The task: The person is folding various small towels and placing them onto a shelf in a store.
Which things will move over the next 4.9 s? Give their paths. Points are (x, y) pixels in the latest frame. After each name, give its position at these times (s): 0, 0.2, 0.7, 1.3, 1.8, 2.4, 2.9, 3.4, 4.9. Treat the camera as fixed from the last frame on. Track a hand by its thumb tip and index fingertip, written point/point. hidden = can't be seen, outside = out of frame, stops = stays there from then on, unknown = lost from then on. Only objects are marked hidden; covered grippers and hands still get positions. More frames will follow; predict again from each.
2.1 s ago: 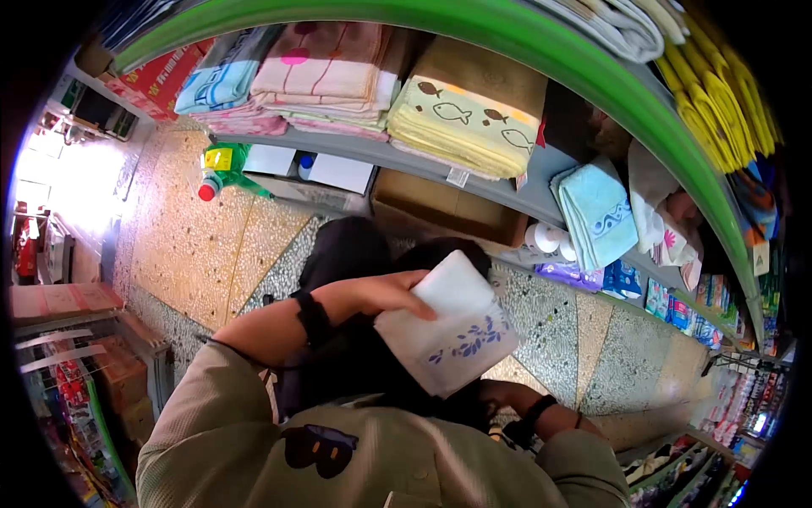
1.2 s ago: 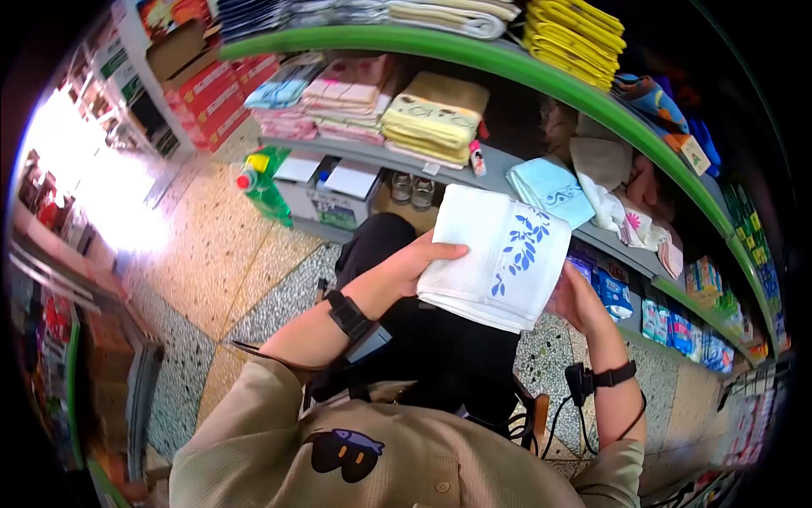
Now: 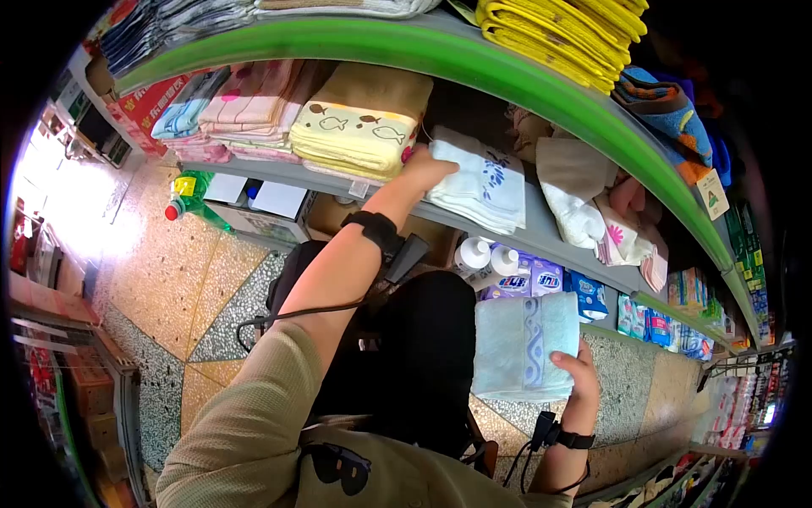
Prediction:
light blue towel: (524, 347) (523, 342) (522, 342) (485, 306) (411, 393) (322, 422) (329, 450) (371, 482) (390, 467)
left hand: (462, 164)/(448, 149) (448, 163)/(432, 141) (496, 194)/(495, 165) (467, 271)/(468, 234) (409, 445)/(404, 369) (201, 402)/(203, 373) (323, 436)/(326, 411) (398, 455)/(413, 446) (65, 377)/(63, 351)
right hand: (555, 356)/(554, 330) (550, 351)/(547, 325) (541, 355)/(541, 329) (507, 317)/(504, 286) (414, 390)/(407, 364) (478, 417)/(490, 402) (427, 455)/(434, 435) (416, 490)/(435, 470) (674, 388)/(679, 375)

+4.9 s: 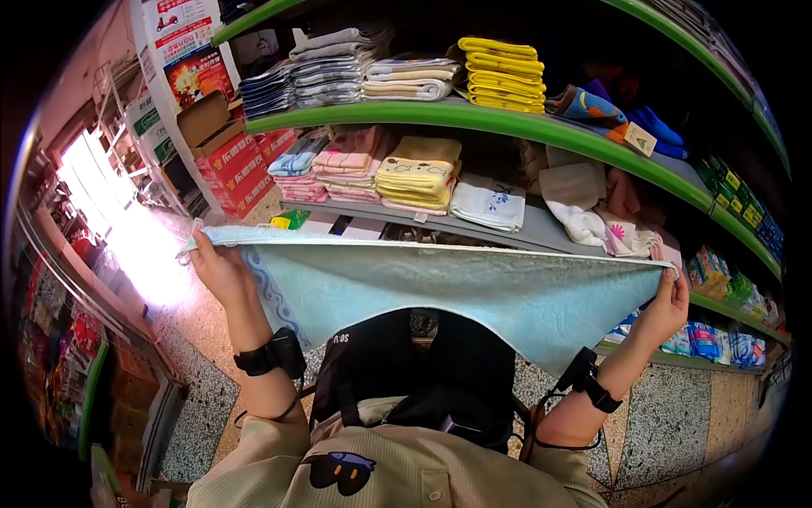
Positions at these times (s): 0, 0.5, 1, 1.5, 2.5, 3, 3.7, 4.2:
light blue towel: (438, 277) (431, 369) (461, 347) (461, 334) (467, 331) (500, 321) (497, 304) (470, 301)
left hand: (196, 234)/(204, 223) (401, 234)/(409, 226) (462, 308)/(463, 294) (318, 247)/(364, 172) (410, 310)/(413, 283) (440, 378)/(463, 356) (371, 280)/(368, 270) (331, 254)/(323, 244)
right hand: (671, 271)/(673, 264) (531, 280)/(522, 267) (477, 286)/(470, 263) (510, 271)/(510, 255) (526, 255)/(527, 241) (577, 247)/(579, 232) (627, 252)/(630, 238) (617, 251)/(618, 233)

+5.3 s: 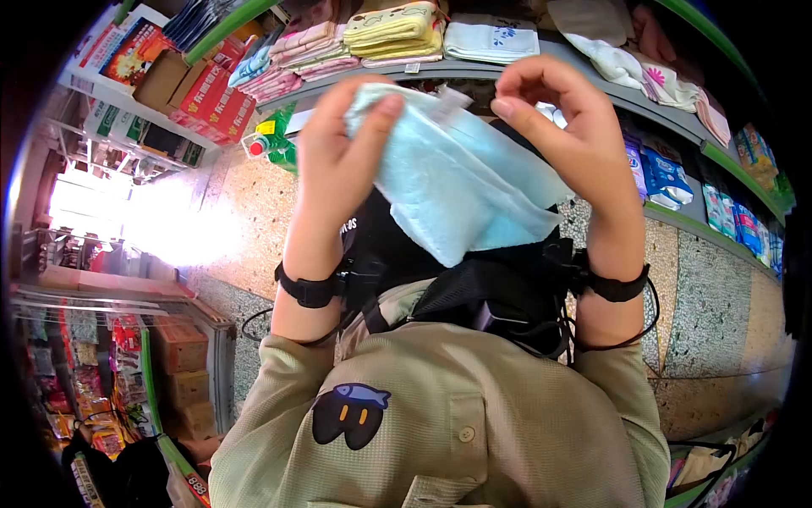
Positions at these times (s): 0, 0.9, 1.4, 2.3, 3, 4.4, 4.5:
light blue towel: (457, 175) (311, 160) (314, 182) (411, 161) (404, 168) (297, 107) (308, 95)
left hand: (397, 102)/(389, 92) (115, 113)/(141, 67) (71, 178)/(114, 111) (256, 160)/(238, 147) (243, 151)/(237, 152) (144, 111)/(144, 109) (148, 101)/(148, 101)
right hand: (495, 113)/(501, 99) (467, 169)/(460, 159) (473, 171)/(468, 165) (618, 84)/(613, 75) (595, 86)/(590, 81) outside outside

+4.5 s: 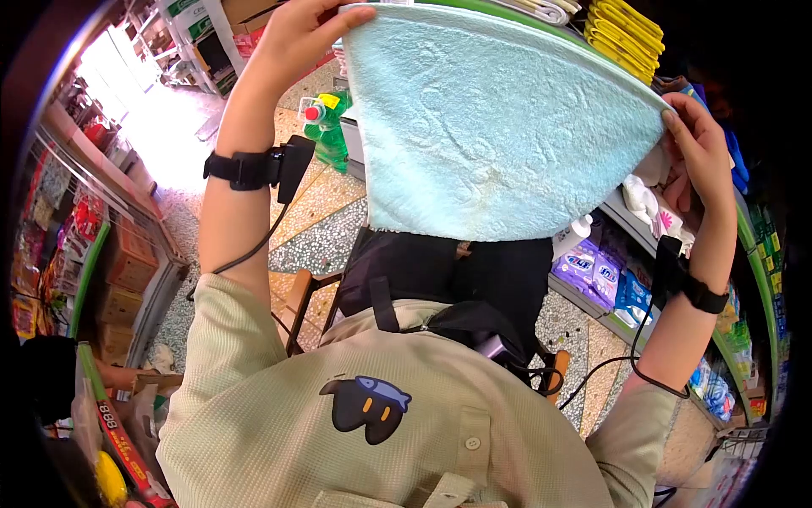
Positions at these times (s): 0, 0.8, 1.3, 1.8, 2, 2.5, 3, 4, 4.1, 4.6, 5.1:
light blue towel: (488, 124) (466, 256) (482, 242) (477, 235) (479, 234) (478, 234) (489, 221) (506, 247) (516, 254) (529, 253) (531, 246)
left hand: (369, 11)/(359, 9) (372, 288)/(377, 275) (406, 196)/(409, 189) (427, 175)/(420, 169) (429, 174)/(417, 170) (432, 175)/(426, 175) (418, 159)/(421, 154) (503, 194)/(498, 189) (537, 213)/(526, 204) (497, 221)/(486, 211) (523, 252)/(520, 227)
right hand: (665, 114)/(658, 102) (573, 340)/(569, 329) (592, 275)/(591, 264) (560, 231)/(559, 225) (559, 226)/(559, 220) (552, 230)/(548, 226) (592, 237)/(594, 227) (574, 230)/(559, 230) (571, 230)/(554, 233) (563, 269)/(565, 260) (553, 251)/(555, 246)

